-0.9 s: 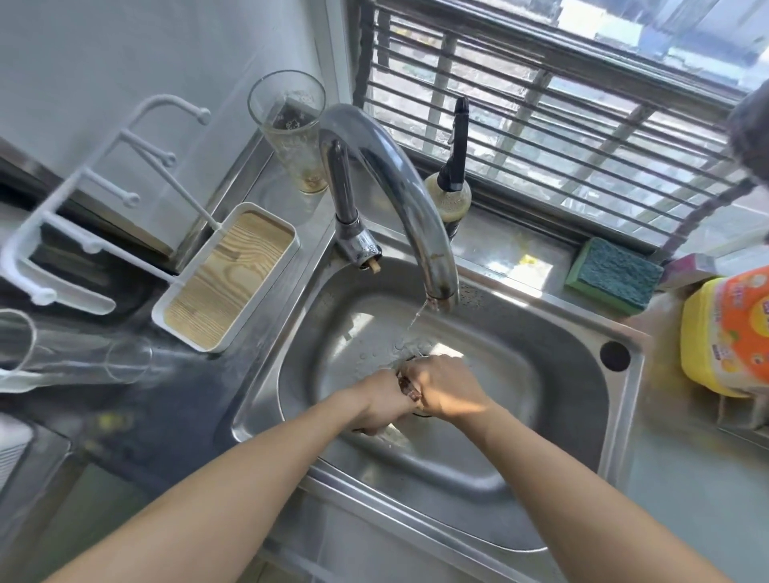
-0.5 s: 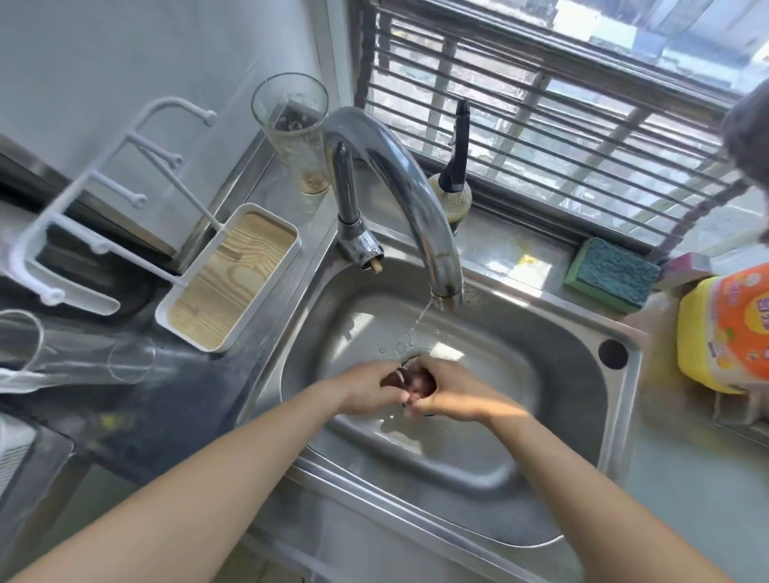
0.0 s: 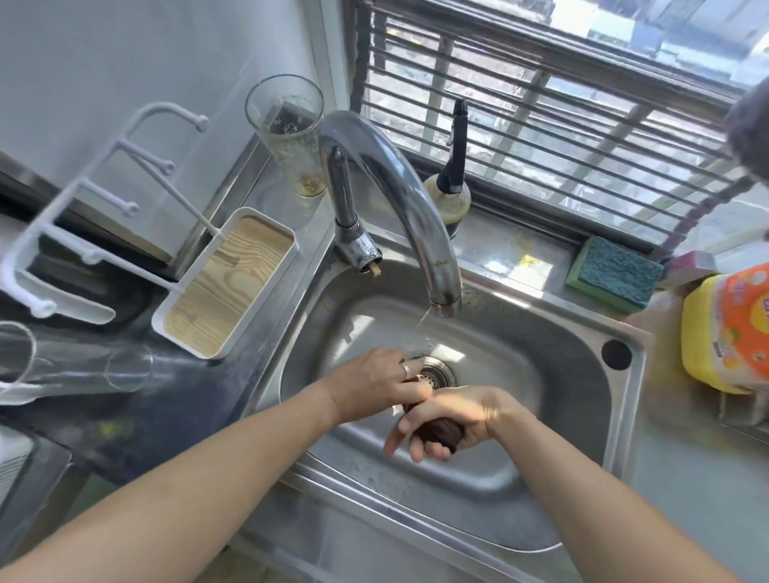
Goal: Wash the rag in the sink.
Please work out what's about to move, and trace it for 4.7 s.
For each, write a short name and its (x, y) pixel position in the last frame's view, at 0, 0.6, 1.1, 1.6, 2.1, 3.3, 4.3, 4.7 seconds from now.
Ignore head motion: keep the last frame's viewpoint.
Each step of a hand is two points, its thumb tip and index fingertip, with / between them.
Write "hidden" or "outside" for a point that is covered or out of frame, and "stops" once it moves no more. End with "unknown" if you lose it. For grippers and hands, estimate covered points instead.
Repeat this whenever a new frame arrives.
dark brown rag: (435, 426) (409, 393) (407, 402) (432, 410) (404, 398) (407, 381) (462, 396) (450, 398)
left hand: (408, 383)/(417, 387) (400, 402)/(397, 405) (422, 375)/(406, 411) (411, 375)/(425, 373) (390, 397)/(385, 396) (370, 385)/(373, 348) (420, 350)/(441, 389) (420, 369)/(417, 388)
right hand: (399, 426)/(390, 444) (411, 392)/(415, 387) (411, 388)/(425, 388) (406, 396)/(378, 406) (411, 412)/(423, 412) (409, 410)/(428, 385) (485, 342)/(469, 356) (497, 348)/(483, 358)

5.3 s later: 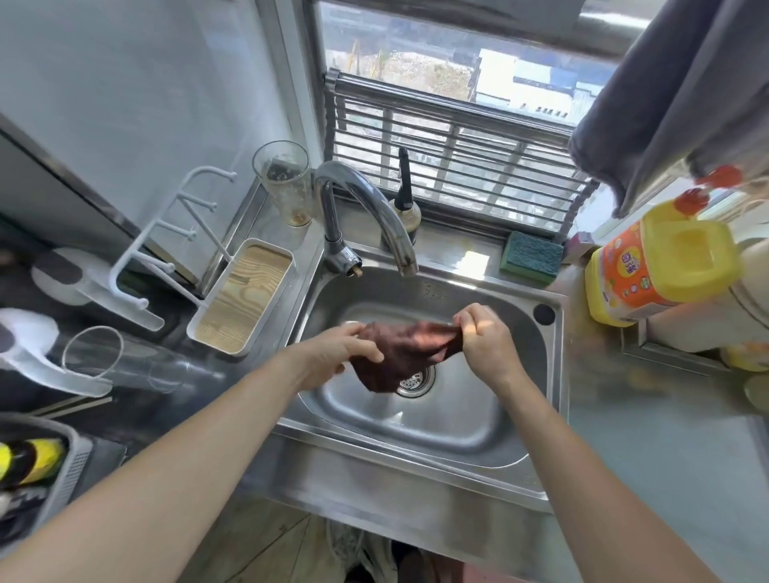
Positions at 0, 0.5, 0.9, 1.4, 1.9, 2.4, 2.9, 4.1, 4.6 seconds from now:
dark brown rag: (402, 351) (398, 350) (417, 336) (418, 323) (418, 334) (393, 360) (422, 347) (606, 335) (612, 380)
left hand: (382, 361)/(387, 340) (378, 326)/(377, 325) (345, 313)/(324, 294) (351, 318)/(344, 284) (346, 313)/(346, 318) (411, 333)/(398, 345) (421, 299)/(425, 324) (574, 333)/(568, 332) (584, 421)/(593, 394)
right hand: (464, 318)/(456, 330) (443, 311)/(430, 337) (477, 311)/(468, 313) (492, 315)/(486, 304) (493, 317)/(494, 324) (409, 371)/(383, 363) (451, 322)/(435, 322) (651, 335)/(642, 342) (612, 412)/(619, 384)

